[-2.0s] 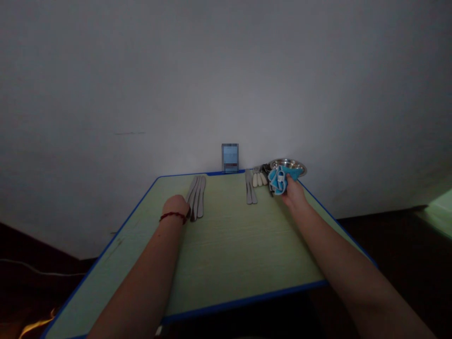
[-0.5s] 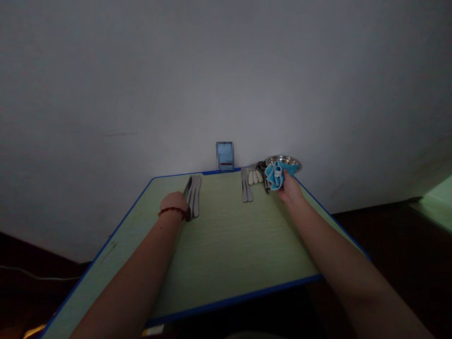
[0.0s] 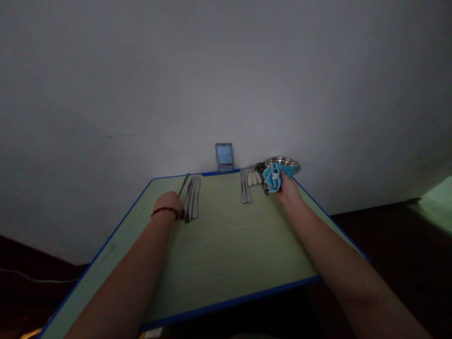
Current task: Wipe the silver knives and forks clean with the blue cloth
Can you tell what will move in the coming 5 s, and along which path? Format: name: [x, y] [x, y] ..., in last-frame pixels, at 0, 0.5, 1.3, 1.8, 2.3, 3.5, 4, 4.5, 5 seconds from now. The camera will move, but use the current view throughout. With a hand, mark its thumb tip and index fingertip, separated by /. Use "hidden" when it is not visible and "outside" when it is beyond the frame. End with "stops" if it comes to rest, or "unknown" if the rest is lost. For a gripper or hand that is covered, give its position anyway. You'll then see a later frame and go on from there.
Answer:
silver table knife: [179, 194] [192, 194] [218, 194] [224, 197] [225, 198] [230, 203] [232, 205] [235, 208] [236, 208]
blue cloth: [275, 177] [273, 176] [255, 170] [242, 176] [235, 183] [241, 180] [245, 178] [252, 175] [256, 174]
right hand: [281, 172]/[277, 170] [278, 171]/[275, 171] [255, 174]/[259, 162] [247, 184]/[239, 169] [246, 192]/[231, 183] [248, 189]/[234, 183] [252, 187]/[238, 180] [258, 183]/[244, 175] [262, 181]/[249, 172]

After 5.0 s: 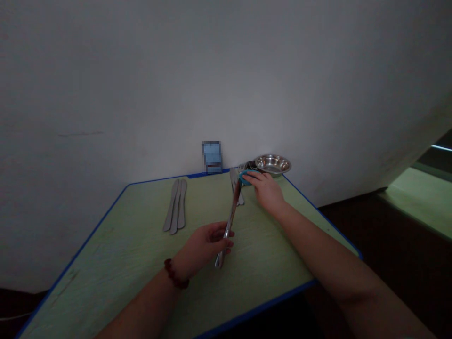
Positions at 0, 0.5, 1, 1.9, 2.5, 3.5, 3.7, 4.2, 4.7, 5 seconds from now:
silver table knife: [231, 218] [232, 219] [231, 219] [226, 214] [224, 211] [230, 217] [231, 218] [231, 219] [230, 216] [228, 213]
blue cloth: [250, 177] [247, 178] [244, 180] [234, 185] [230, 189] [243, 180] [245, 178] [248, 176] [243, 180] [237, 182]
left hand: [235, 242]/[237, 232] [236, 244]/[239, 233] [235, 241]/[236, 229] [231, 234]/[232, 223] [229, 231]/[229, 220] [234, 238]/[235, 226] [236, 239]/[236, 228] [236, 240]/[237, 230] [233, 236]/[234, 225] [231, 233]/[232, 222]
right hand: [257, 184]/[242, 175] [252, 186]/[238, 178] [249, 188]/[235, 181] [241, 196]/[226, 192] [237, 200]/[222, 197] [248, 189]/[234, 183] [251, 188]/[237, 179] [254, 186]/[241, 176] [248, 189]/[234, 182] [243, 193]/[229, 187]

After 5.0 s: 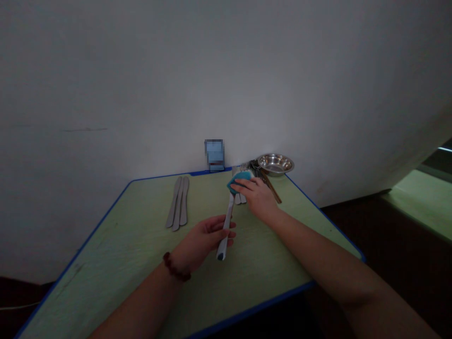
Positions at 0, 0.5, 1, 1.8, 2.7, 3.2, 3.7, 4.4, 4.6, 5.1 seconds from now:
silver table knife: [230, 211] [225, 208] [217, 209] [219, 208] [224, 208] [227, 211] [229, 213] [231, 215] [231, 214] [227, 211]
blue cloth: [239, 181] [236, 182] [240, 180] [237, 182] [234, 186] [238, 181] [244, 177] [249, 175] [247, 176] [241, 179]
left hand: [233, 231]/[234, 220] [228, 226]/[231, 216] [220, 219]/[224, 212] [221, 218]/[225, 212] [227, 221]/[231, 213] [231, 225]/[235, 219] [233, 228]/[237, 230] [232, 230]/[236, 233] [232, 229]/[236, 227] [230, 225]/[234, 216]
right hand: [245, 192]/[231, 186] [244, 193]/[229, 188] [248, 191]/[234, 182] [245, 194]/[229, 186] [241, 197]/[226, 191] [246, 192]/[231, 183] [251, 188]/[237, 178] [255, 185]/[242, 174] [254, 186]/[241, 175] [246, 190]/[233, 182]

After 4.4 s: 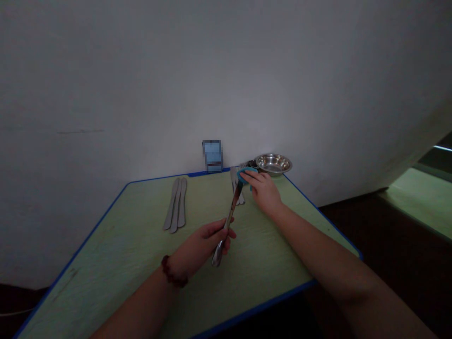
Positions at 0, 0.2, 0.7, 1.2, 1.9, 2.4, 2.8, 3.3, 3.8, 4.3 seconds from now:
silver table knife: [230, 216] [229, 215] [226, 211] [222, 208] [224, 210] [226, 210] [228, 212] [229, 213] stops
blue cloth: [247, 175] [246, 176] [239, 179] [233, 183] [236, 180] [240, 177] [242, 175] [246, 174] [248, 174] [251, 173]
left hand: [231, 231]/[235, 234] [231, 230]/[235, 227] [229, 225]/[233, 216] [225, 220]/[229, 211] [227, 223]/[231, 213] [229, 224]/[234, 215] [232, 225]/[235, 216] [233, 228]/[236, 219] [234, 230]/[238, 223] [235, 231]/[239, 227]
right hand: [254, 185]/[240, 174] [253, 186]/[239, 175] [245, 190]/[231, 182] [240, 195]/[225, 189] [244, 191]/[229, 184] [247, 188]/[233, 179] [249, 186]/[236, 177] [253, 185]/[239, 175] [254, 184]/[242, 173] [255, 183]/[243, 171]

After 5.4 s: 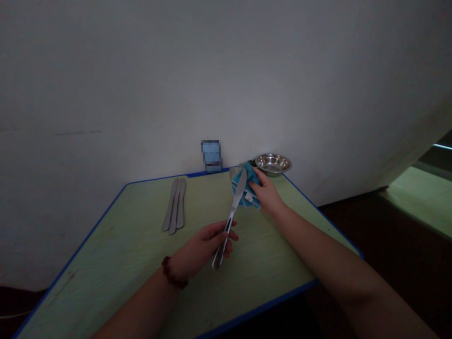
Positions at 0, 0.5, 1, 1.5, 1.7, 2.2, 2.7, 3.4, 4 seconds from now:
blue cloth: [246, 186] [240, 187] [233, 194] [229, 196] [229, 196] [233, 193] [236, 189] [244, 183] [248, 180]
left hand: [232, 234]/[236, 227] [229, 227]/[232, 218] [231, 226]/[235, 218] [233, 227]/[237, 220] [234, 227]/[238, 223] [235, 229]/[237, 224] [235, 231]/[238, 227] [236, 234]/[239, 232] [237, 238]/[240, 236]
right hand: [249, 183]/[249, 166] [246, 180]/[245, 177] [242, 182]/[237, 184] [232, 194]/[231, 194] [231, 194]/[231, 195] [234, 190]/[234, 191] [238, 186]/[237, 186] [245, 179]/[245, 179] [249, 176]/[250, 178]

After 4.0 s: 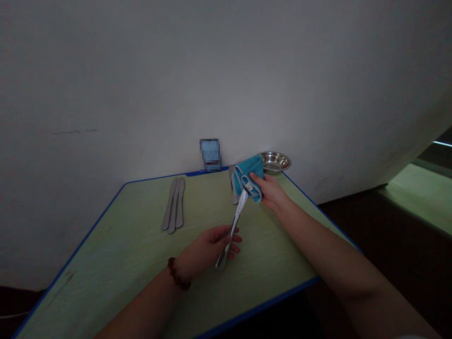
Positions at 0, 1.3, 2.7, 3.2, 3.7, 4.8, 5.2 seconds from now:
silver table knife: [238, 213] [228, 207] [238, 195] [237, 192] [236, 191] [232, 188] [240, 191]
blue cloth: [248, 178] [227, 199] [239, 189] [235, 192] stops
left hand: [237, 236]/[241, 235] [233, 224]/[236, 221] [239, 233]/[240, 226] [238, 232]/[240, 221] [237, 233]/[240, 220] [233, 229]/[235, 213] [241, 235]/[243, 217]
right hand: [249, 174]/[250, 176] [228, 197]/[228, 196] [240, 183]/[239, 184] [235, 187]/[235, 188] [236, 186]/[236, 187] [241, 180]/[239, 182] [241, 181]/[241, 184]

